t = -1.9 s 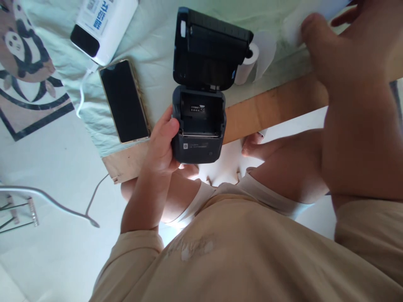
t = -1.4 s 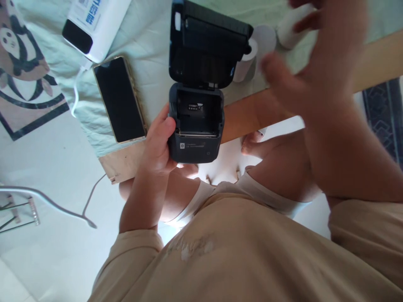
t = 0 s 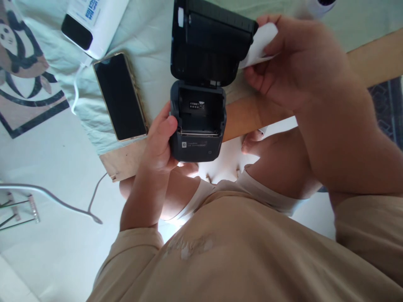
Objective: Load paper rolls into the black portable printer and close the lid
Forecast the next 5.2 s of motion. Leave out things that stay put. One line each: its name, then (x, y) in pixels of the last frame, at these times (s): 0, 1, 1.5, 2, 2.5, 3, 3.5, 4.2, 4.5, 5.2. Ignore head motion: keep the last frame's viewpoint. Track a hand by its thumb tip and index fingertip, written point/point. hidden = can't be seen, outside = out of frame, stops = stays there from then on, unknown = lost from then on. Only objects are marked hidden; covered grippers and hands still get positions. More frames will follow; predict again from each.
thick white paper roll: (257, 47) (222, 84) (206, 103) (194, 112) (193, 120) (197, 124) (198, 128) (201, 131) (201, 132) (203, 149)
left hand: (176, 108)/(189, 105) (170, 108)/(184, 109) (170, 110)/(186, 105) (167, 111)/(182, 112) (191, 131)/(179, 95) (189, 139)/(172, 85) (193, 144)/(172, 85) (199, 143)/(172, 85) (195, 147)/(172, 85) (190, 157)/(171, 84)

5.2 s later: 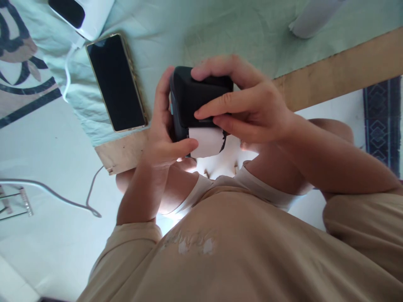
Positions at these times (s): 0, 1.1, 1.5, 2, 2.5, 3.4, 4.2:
thick white paper roll: (205, 141) (202, 143) (203, 141) (194, 142) (201, 115) (203, 114) (297, 13)
left hand: (192, 150)/(172, 70) (174, 126)/(168, 70) (165, 93)/(176, 70) (158, 96)/(168, 76) (178, 107)/(177, 74) (185, 114)/(177, 71) (181, 107)/(178, 74)
right hand: (218, 115)/(189, 112) (207, 128)/(183, 78) (216, 106)/(194, 69) (210, 138)/(186, 73) (235, 54)/(224, 42) (211, 113)/(205, 102) outside/(253, 13)

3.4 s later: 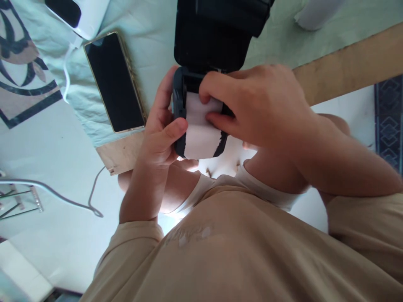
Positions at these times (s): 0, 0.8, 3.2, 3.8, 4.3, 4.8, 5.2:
thick white paper roll: (203, 113) (302, 2) (261, 41) stops
thin white paper roll: (317, 12) hidden outside (291, 44) (225, 104) (201, 93) (198, 102)
left hand: (182, 115)/(175, 69) (179, 107)/(175, 73) (186, 109)/(175, 72) (184, 108)/(175, 73) (185, 107)/(174, 71) (183, 107)/(174, 73) (181, 108)/(177, 74)
right hand: (210, 113)/(204, 101) outside/(254, 4) outside/(315, 24) unknown

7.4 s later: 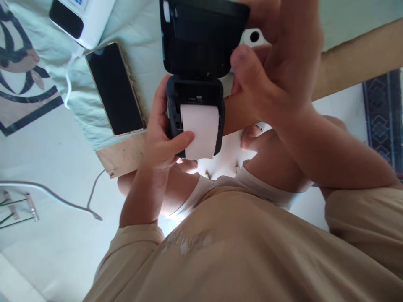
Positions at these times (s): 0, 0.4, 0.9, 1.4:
thin white paper roll: (200, 125) (199, 138) (199, 151) (198, 148)
left hand: (195, 132)/(170, 77) (196, 129)/(174, 90) (178, 128)/(177, 94) (177, 122)/(179, 95)

